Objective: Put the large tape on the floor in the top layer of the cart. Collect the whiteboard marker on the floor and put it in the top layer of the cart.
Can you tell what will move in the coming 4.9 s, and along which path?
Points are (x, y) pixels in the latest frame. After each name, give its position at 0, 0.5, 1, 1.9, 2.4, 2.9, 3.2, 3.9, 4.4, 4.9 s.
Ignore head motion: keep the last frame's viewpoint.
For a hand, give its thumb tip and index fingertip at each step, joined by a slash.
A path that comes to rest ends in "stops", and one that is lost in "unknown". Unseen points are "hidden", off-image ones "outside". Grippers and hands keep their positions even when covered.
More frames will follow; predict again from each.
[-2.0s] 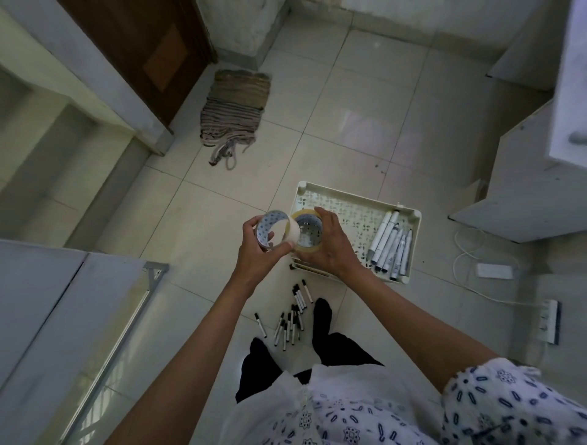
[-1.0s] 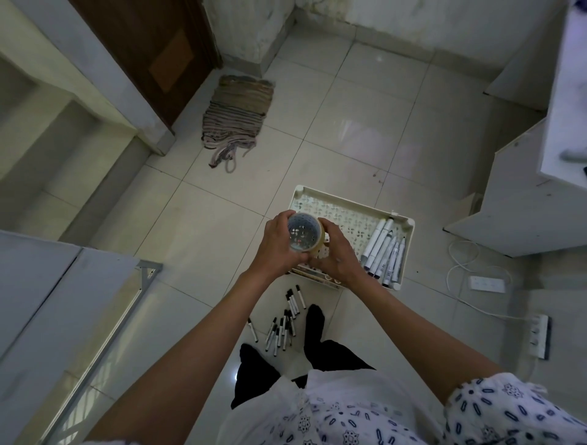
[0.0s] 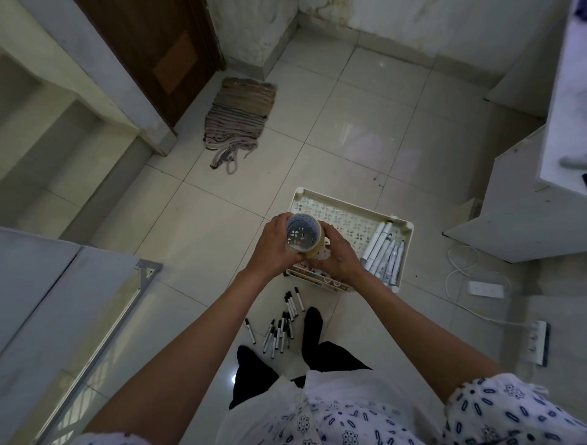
left hand: (309, 257)/(294, 217) (311, 257)/(293, 216) (309, 260)/(291, 217) (301, 268)/(276, 229) (253, 321)/(253, 299) (219, 359)/(222, 352) (234, 359)/(236, 355) (263, 341)/(265, 340) (279, 320)/(278, 319) (270, 314)/(269, 313)
right hand: (302, 260)/(314, 224) (301, 260)/(316, 226) (300, 261)/(317, 232) (303, 266)/(323, 238) (279, 317)/(290, 310) (256, 357)/(263, 354) (270, 354)/(275, 352) (287, 328)/(287, 325) (298, 297)/(303, 292) (286, 307)/(297, 297)

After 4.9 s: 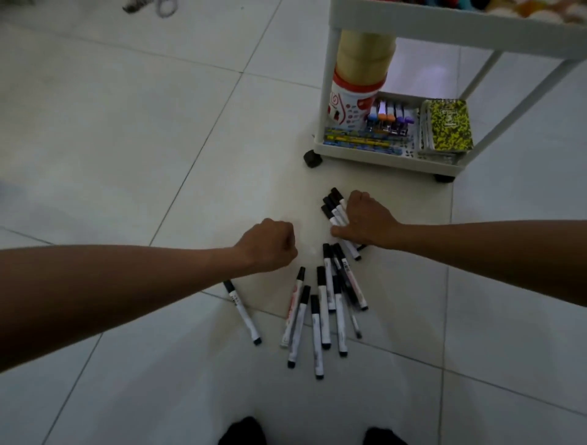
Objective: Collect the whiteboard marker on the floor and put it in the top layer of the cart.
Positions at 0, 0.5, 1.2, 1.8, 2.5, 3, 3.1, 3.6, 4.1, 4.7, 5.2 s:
small bunch of black-capped whiteboard markers: (306, 321) (306, 321) (304, 319) (312, 316) (310, 302) (300, 304) (303, 303) (309, 305) (316, 306) (334, 329) (334, 329)
large bunch of black-capped whiteboard markers: (343, 223) (356, 223) (353, 275) (357, 275) (355, 274) (356, 274) (361, 274) (381, 260) (403, 256) stops
bunch of thin black pens: (349, 303) (349, 303) (349, 303) (349, 303) (349, 303) (349, 303) (349, 303) (347, 288) (347, 284) (400, 175) outside
left hand: (293, 248)/(288, 247) (262, 276)/(238, 291) (286, 292)/(282, 278) (343, 310)/(291, 268) (324, 281)/(294, 255) (313, 280)/(284, 257) (314, 279)/(286, 257) (319, 284)/(292, 259) (321, 280)/(297, 261) (376, 178)/(368, 190) outside
right hand: (330, 231)/(352, 205) (352, 231)/(358, 220) (348, 278)/(357, 273) (347, 283)/(360, 271) (344, 285)/(359, 273) (353, 279)/(360, 266) (356, 273)/(366, 270) (348, 284)/(363, 280) (333, 299)/(352, 289) (377, 174)/(389, 199) outside

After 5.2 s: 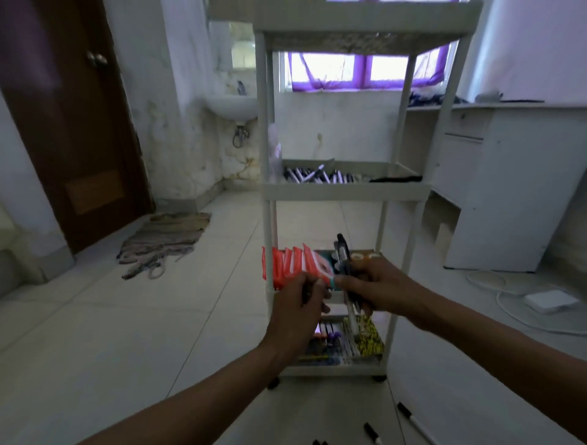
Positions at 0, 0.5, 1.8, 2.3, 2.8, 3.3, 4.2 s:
large bunch of black-capped whiteboard markers: (390, 429) (390, 429) (390, 429) (390, 429) outside outside outside
bunch of thin black pens: (348, 280) (338, 132) hidden hidden hidden hidden hidden
left hand: (320, 280)/(325, 288) (316, 158)/(307, 153) (278, 382)/(279, 379) outside outside outside outside
right hand: (335, 276)/(336, 286) (323, 154)/(333, 162) (365, 380)/(374, 389) (424, 435)/(428, 418) outside outside outside

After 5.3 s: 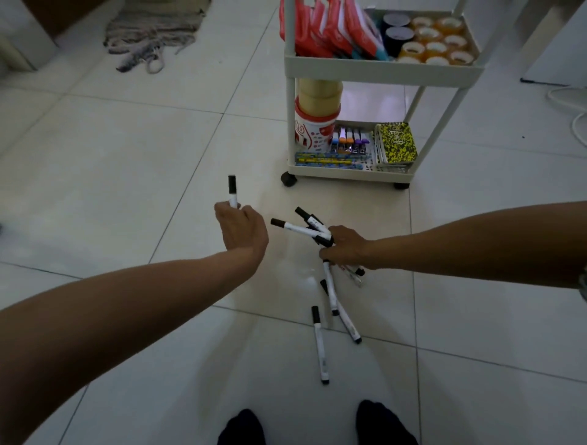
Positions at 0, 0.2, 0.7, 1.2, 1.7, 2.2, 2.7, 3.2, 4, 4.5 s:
small bunch of black-capped whiteboard markers: (234, 204) (280, 278) (298, 322) (319, 321) (304, 320) (344, 319) (289, 241) (313, 200) (306, 204) (295, 233)
large bunch of black-capped whiteboard markers: (327, 243) (343, 261) (359, 282) (359, 303) (347, 297) (368, 278) (358, 233) (341, 227) (333, 244) (343, 245)
left hand: (242, 208)/(234, 207) (298, 280)/(273, 280) (303, 314)/(290, 307) (326, 309)/(311, 298) (319, 306)/(298, 303) (355, 321)/(339, 319) (300, 237)/(297, 244) (328, 185)/(324, 204) (319, 193)/(312, 202) (303, 230)/(299, 241)
right hand: (321, 255)/(327, 246) (338, 275)/(342, 262) (351, 293)/(359, 282) (343, 309)/(359, 281) (336, 307)/(342, 282) (349, 286)/(357, 266) (341, 238)/(348, 231) (320, 232)/(327, 229) (317, 244)/(326, 246) (327, 248)/(331, 238)

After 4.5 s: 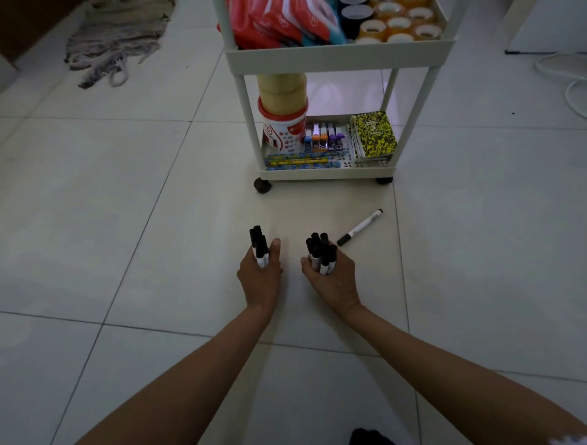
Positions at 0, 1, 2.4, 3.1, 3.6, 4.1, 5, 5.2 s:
small bunch of black-capped whiteboard markers: (260, 250) (309, 244) (301, 258) (252, 192) hidden hidden hidden hidden
large bunch of black-capped whiteboard markers: (322, 254) (346, 249) (336, 256) (326, 172) hidden hidden hidden hidden
left hand: (276, 242)/(274, 254) (331, 232)/(329, 239) (314, 261)/(305, 271) (282, 153)/(280, 211) unknown
right hand: (305, 259)/(307, 249) (323, 251)/(323, 243) (323, 262)/(328, 265) (280, 185)/(305, 199) unknown

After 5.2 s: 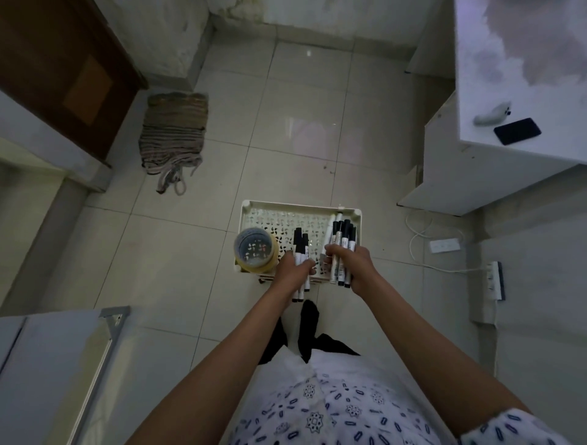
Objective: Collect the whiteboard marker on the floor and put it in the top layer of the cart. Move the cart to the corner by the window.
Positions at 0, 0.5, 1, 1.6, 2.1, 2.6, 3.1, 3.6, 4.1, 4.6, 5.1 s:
small bunch of black-capped whiteboard markers: (301, 261) (301, 241) (299, 238) (290, 241) stops
large bunch of black-capped whiteboard markers: (341, 253) (325, 245) (319, 240) (314, 242) stops
left hand: (312, 260)/(302, 256) (308, 244)/(298, 240) (311, 249)/(297, 232) (309, 271)/(296, 243) (319, 277)/(305, 246) (316, 282)/(310, 249) (307, 283)/(304, 250) (253, 282)/(255, 288) (230, 254)/(232, 262) (247, 231)/(256, 244) (248, 228)/(266, 242)
right hand: (325, 250)/(329, 250) (315, 241)/(318, 243) (311, 240)/(320, 245) (315, 238)/(324, 244) (323, 242)/(332, 242) (321, 244)/(325, 249) (310, 246)/(318, 255) (332, 243)/(332, 255) (354, 246)/(358, 244) (361, 236)/(354, 257) (354, 228)/(341, 244)

